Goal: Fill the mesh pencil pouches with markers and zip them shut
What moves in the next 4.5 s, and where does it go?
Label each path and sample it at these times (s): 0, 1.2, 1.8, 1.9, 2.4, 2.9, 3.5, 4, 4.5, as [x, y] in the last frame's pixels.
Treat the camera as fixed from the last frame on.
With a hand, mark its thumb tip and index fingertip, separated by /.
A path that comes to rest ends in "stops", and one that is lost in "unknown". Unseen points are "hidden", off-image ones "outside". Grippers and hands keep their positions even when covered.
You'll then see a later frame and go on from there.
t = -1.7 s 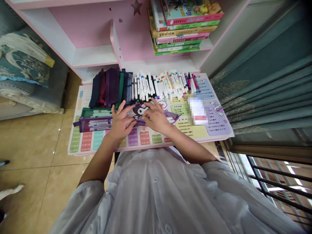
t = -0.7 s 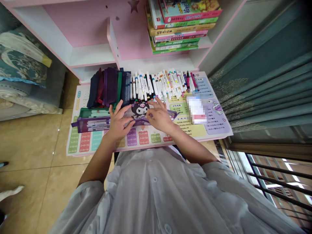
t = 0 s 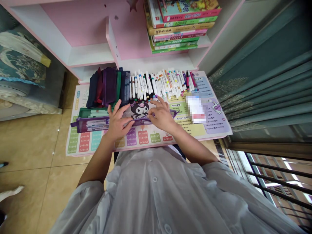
right hand: [149, 115]/[149, 119] [155, 114]/[156, 117] [159, 113]/[160, 116] [160, 113]/[160, 116] [162, 112]/[163, 115] [163, 112]/[164, 115] [167, 110]/[168, 113] [171, 108]/[172, 111] [173, 108]/[174, 111]

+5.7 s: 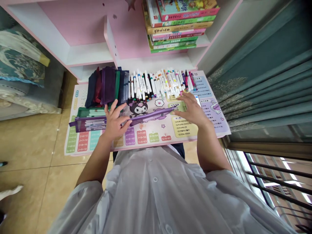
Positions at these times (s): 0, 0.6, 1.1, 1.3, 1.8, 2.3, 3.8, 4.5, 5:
purple mesh pencil pouch: [147, 117] [145, 120] [104, 120] [100, 119] [102, 117] [102, 117] [97, 116] stops
navy mesh pencil pouch: [91, 90] [91, 90] [91, 90] [91, 90] [91, 90] [91, 90] [130, 104] [150, 117] [150, 121]
left hand: [131, 120]/[129, 121] [129, 123]/[125, 126] [79, 117]/[75, 124] [75, 116]/[73, 122] [82, 114]/[82, 116] [82, 111]/[80, 114] [104, 118]/[108, 113] [126, 129]/[132, 124] [143, 120]/[142, 124]
right hand: [172, 111]/[175, 102] [171, 113]/[171, 113] [125, 115]/[128, 118] [119, 112]/[121, 116] [118, 108]/[123, 109] [115, 110]/[121, 107] [168, 106]/[156, 107] [173, 116]/[174, 115] [167, 119]/[168, 116]

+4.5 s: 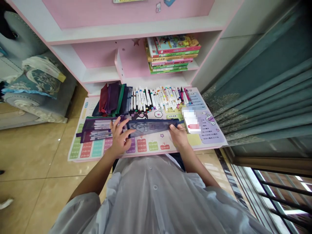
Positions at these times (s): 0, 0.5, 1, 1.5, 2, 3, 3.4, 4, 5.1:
navy mesh pencil pouch: [150, 126] [150, 130] [150, 132] [135, 135] [135, 132] [135, 130] [135, 130] [134, 131] [156, 127]
left hand: [128, 136]/[133, 132] [143, 129]/[143, 132] [144, 131]/[144, 132] [161, 129]/[160, 131] [157, 123]/[158, 126] [157, 123]/[156, 127] [156, 123]/[156, 127] [154, 124]/[155, 128] [150, 124]/[150, 128]
right hand: [170, 125]/[171, 125] [165, 128]/[166, 126] [166, 129]/[166, 127] [164, 130]/[163, 126] [162, 126]/[163, 125] stops

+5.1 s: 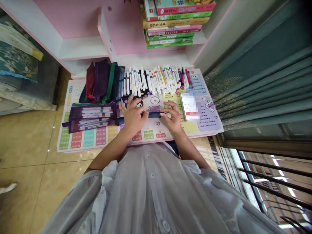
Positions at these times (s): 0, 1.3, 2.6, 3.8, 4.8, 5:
navy mesh pencil pouch: [151, 115] [148, 114] [144, 115] [142, 116] stops
left hand: [144, 112]/[145, 116] [139, 112]/[140, 116] [130, 113]/[131, 117] [123, 115]/[123, 118] [118, 117]/[118, 119] [117, 117]/[117, 119]

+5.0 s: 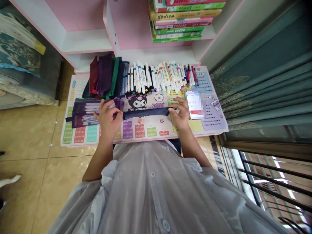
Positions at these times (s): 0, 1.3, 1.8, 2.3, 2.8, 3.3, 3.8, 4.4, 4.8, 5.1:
white marker with green band: hidden hidden hidden hidden hidden hidden hidden [156, 91] [148, 103] [148, 102]
left hand: [121, 112]/[121, 115] [127, 110]/[127, 111] [144, 114]/[143, 121] [147, 114]/[146, 119] [143, 108]/[142, 114] stops
right hand: [169, 108]/[169, 108] [168, 111]/[167, 110] [168, 98]/[169, 95] [155, 113]/[155, 116] [153, 111]/[154, 115] [156, 82]/[156, 84] [152, 81]/[157, 80] [155, 99]/[157, 103] [150, 115]/[152, 119] [146, 115]/[146, 115]

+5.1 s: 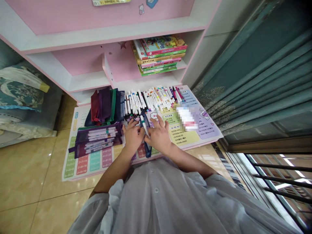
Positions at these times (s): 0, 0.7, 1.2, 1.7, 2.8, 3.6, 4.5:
white marker with green band: [146, 123] [145, 129] [144, 124] [144, 124] [144, 124] hidden hidden
white marker: hidden hidden hidden hidden [147, 110] [146, 125] [146, 129]
right hand: [146, 135]/[146, 135] [146, 133]/[148, 132] [145, 105]/[146, 106] [140, 105]/[146, 99] [152, 122]/[153, 125] [147, 133]/[148, 132] [145, 127]/[149, 127]

